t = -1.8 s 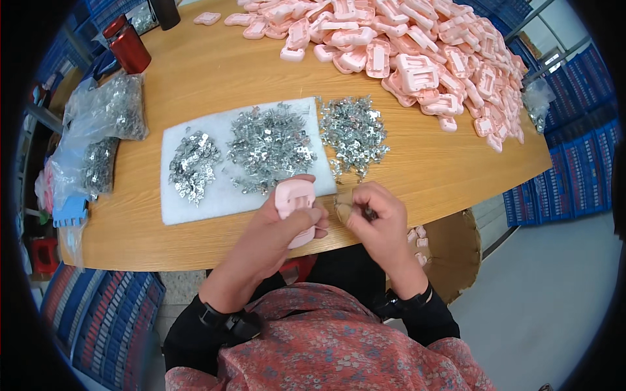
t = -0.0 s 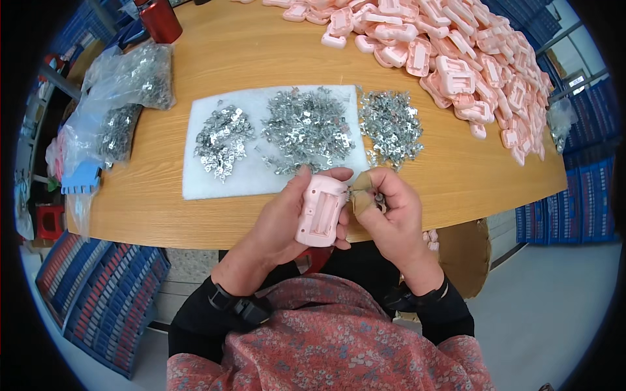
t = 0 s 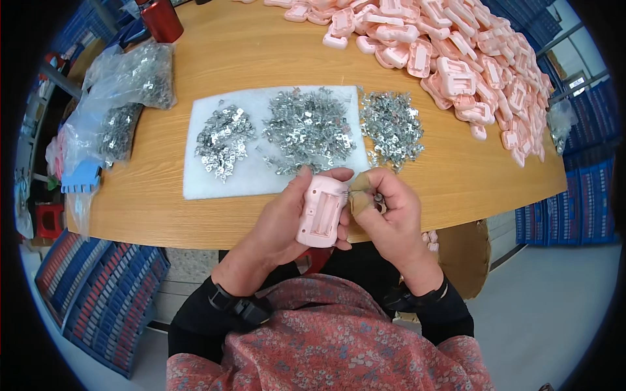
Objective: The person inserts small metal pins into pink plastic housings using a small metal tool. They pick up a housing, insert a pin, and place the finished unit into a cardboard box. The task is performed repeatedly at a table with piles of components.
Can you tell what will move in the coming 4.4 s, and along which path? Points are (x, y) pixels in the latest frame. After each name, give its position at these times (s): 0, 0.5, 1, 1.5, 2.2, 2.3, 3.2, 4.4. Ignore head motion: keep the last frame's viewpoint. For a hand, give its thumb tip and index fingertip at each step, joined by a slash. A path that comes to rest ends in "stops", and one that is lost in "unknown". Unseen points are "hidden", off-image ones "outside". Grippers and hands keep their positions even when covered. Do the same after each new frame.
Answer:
pink plastic housing: (322, 211) (322, 216) (323, 221) (328, 227) (295, 227) (310, 223) (235, 213) (223, 191)
small screwdriver: (368, 198) (343, 198) (363, 190) (367, 189) (357, 190) (378, 184) (312, 146) (278, 164)
small metal contact pin: (346, 194) (327, 196) hidden hidden hidden hidden hidden hidden
left hand: (301, 166)/(350, 177) (305, 172)/(347, 187) (305, 172)/(346, 178) (317, 209)/(330, 182) (295, 205)/(329, 196) (310, 199)/(329, 181) (213, 195)/(240, 167) (239, 187)/(235, 154)
right hand: (356, 204)/(354, 194) (337, 203)/(339, 190) (341, 201)/(336, 189) (337, 200)/(333, 200) (330, 199)/(329, 185) (343, 201)/(344, 184) (300, 153)/(296, 139) (261, 187)/(264, 180)

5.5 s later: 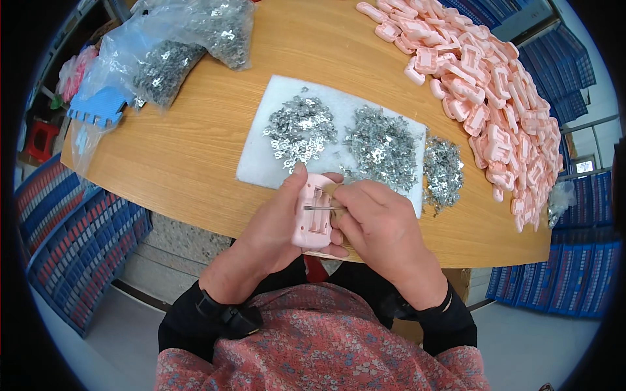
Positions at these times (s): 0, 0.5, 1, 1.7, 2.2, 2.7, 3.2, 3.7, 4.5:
pink plastic housing: (314, 212) (324, 225) (334, 238) (293, 227) (362, 212) (369, 262) (357, 235) (357, 235) (361, 239)
small screwdriver: (329, 208) (374, 194) (371, 200) (367, 199) (384, 241) (402, 270) (419, 217) (436, 216) (415, 230)
left hand: (298, 165)/(343, 179) (308, 175)/(350, 181) (329, 218)/(339, 194) (302, 199)/(337, 207) (344, 187)/(350, 174) (382, 280)/(390, 250) (363, 194)/(384, 216) stops
right hand: (343, 213)/(337, 191) (347, 204)/(338, 195) (348, 212)/(340, 210) (338, 214)/(338, 197) (360, 248)/(382, 218) (381, 278)/(389, 242) (419, 222)/(424, 215) (435, 221)/(440, 215) (400, 234)/(393, 227)

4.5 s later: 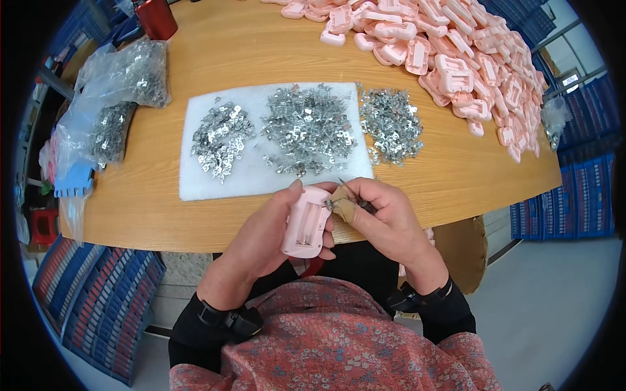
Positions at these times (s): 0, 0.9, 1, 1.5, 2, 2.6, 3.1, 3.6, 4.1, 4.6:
pink plastic housing: (307, 223) (310, 220) (310, 221) (311, 220) (314, 224) (316, 229) (317, 227) (316, 227) (322, 235) (279, 216)
small screwdriver: (358, 198) (321, 222) (322, 225) (324, 223) (324, 210) (323, 203) (326, 201) (352, 194) (370, 194) (347, 199)
small metal contact pin: (329, 204) (314, 199) (314, 200) (312, 200) hidden hidden hidden hidden hidden hidden
left hand: (290, 179)/(332, 189) (295, 180)/(333, 191) (293, 180)/(332, 190) (296, 180)/(334, 191) (302, 182)/(336, 209) (307, 183)/(340, 221) (308, 183)/(340, 219) (304, 187)/(334, 187) (309, 211)/(323, 187) (290, 194)/(317, 187)
right hand: (339, 207)/(333, 202) (338, 227)/(323, 197) (338, 226)/(323, 199) (338, 229)/(325, 204) (330, 215)/(331, 199) (329, 216)/(335, 202) (332, 213)/(334, 200) (332, 203)/(324, 193) (337, 204)/(331, 200) (318, 206)/(320, 183)

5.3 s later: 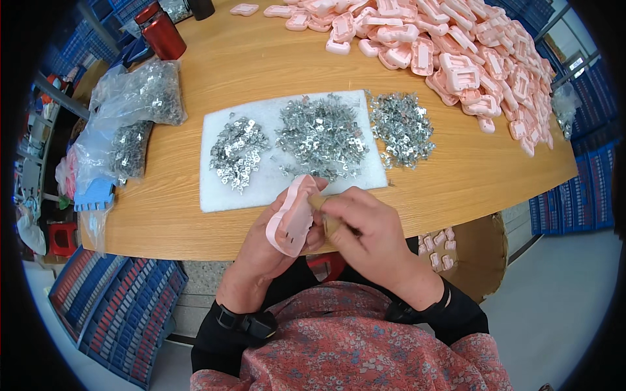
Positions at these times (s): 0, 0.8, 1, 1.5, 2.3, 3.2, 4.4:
pink plastic housing: (292, 216) (311, 236) (330, 245) (460, 254) hidden hidden hidden
pink plastic housing: hidden hidden hidden hidden hidden (345, 21) (328, 233)
small screwdriver: (337, 226) (366, 212) (390, 216) (485, 248) (488, 223) (479, 226) (433, 187)
left hand: (298, 197)/(322, 182) (321, 204)/(350, 187) (341, 217)/(371, 203) (378, 189)/(383, 181) (411, 63)/(396, 43) (352, 39)/(337, 15) (318, 199)/(352, 202)
right hand: (326, 227)/(320, 204) (336, 226)/(341, 218) (359, 234)/(355, 218) (476, 250)/(472, 251) (479, 217)/(482, 212) (468, 221)/(471, 216) (420, 188)/(422, 177)

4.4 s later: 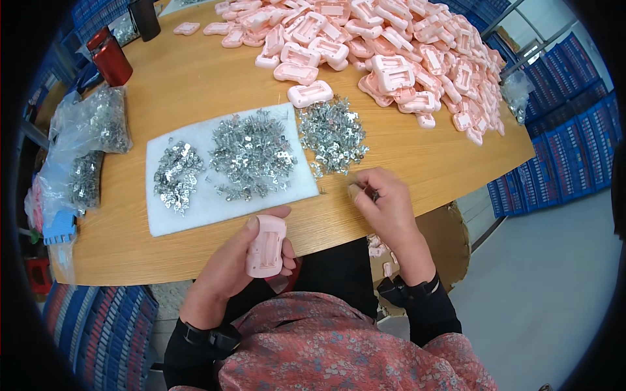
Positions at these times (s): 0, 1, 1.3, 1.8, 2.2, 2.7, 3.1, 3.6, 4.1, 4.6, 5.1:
pink plastic housing: (266, 246) (262, 246) (277, 226) (288, 220) (279, 218) (286, 216) (275, 219) (259, 201) (280, 214) (283, 232) (279, 231)
small screwdriver: (367, 190) (364, 179) (360, 198) (336, 203) (333, 207) (337, 191) (352, 180) (306, 220) (328, 197) (328, 212) (328, 205)
small metal contact pin: hidden hidden hidden (310, 215) (311, 213) (312, 203) (328, 198) (291, 246) (313, 223) (313, 238) (298, 215)
left hand: (251, 215)/(286, 214) (259, 222)/(281, 216) (296, 220)/(292, 193) (304, 215)/(303, 187) (300, 213)/(295, 184) (307, 210)/(300, 183) (245, 179)/(297, 180) (215, 175)/(261, 156) (250, 203)/(270, 180) (278, 226)/(301, 200) (266, 206)/(290, 194)
right hand: (354, 193)/(355, 182) (352, 187)/(353, 178) (345, 205)/(346, 194) (324, 221)/(319, 212) (318, 220)/(317, 209) (318, 204)/(313, 200) (332, 196)/(328, 193) (294, 239)/(288, 237) (319, 218)/(311, 217) (318, 235)/(313, 234) (311, 222)/(311, 211)

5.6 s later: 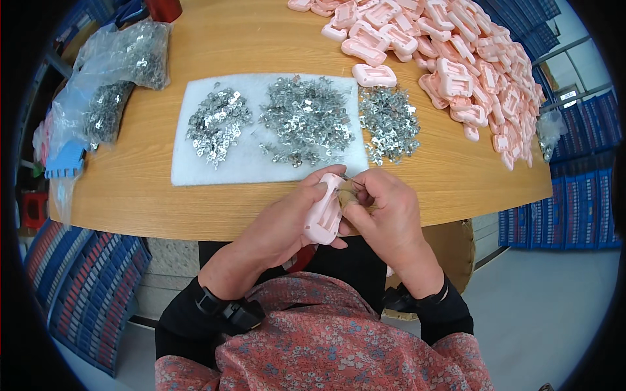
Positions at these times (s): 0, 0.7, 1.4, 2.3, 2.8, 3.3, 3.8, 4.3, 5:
pink plastic housing: (326, 208) (329, 221) (282, 189) (335, 195) (299, 211) (295, 193) (300, 194) (305, 204) (309, 205)
small screwdriver: (359, 186) (371, 187) (352, 205) (394, 197) (372, 167) (366, 165) (354, 175) (336, 185) (329, 190)
small metal contact pin: hidden hidden hidden hidden hidden (337, 175) (327, 190) (313, 185) (311, 185)
left hand: (319, 183)/(342, 172) (324, 203)/(335, 176) (293, 169)/(316, 160) (289, 166)/(297, 148) (301, 176)/(330, 181) (304, 177)/(318, 160) (309, 178)/(327, 163) (291, 163)/(328, 166) (297, 166)/(331, 171)
right hand: (351, 202)/(355, 188) (344, 197)/(336, 192) (337, 205)/(332, 177) (362, 207)/(357, 183) (362, 171)/(364, 157) (340, 181)/(342, 173) (334, 194)/(335, 190) (322, 195)/(325, 182) (332, 195)/(328, 181)

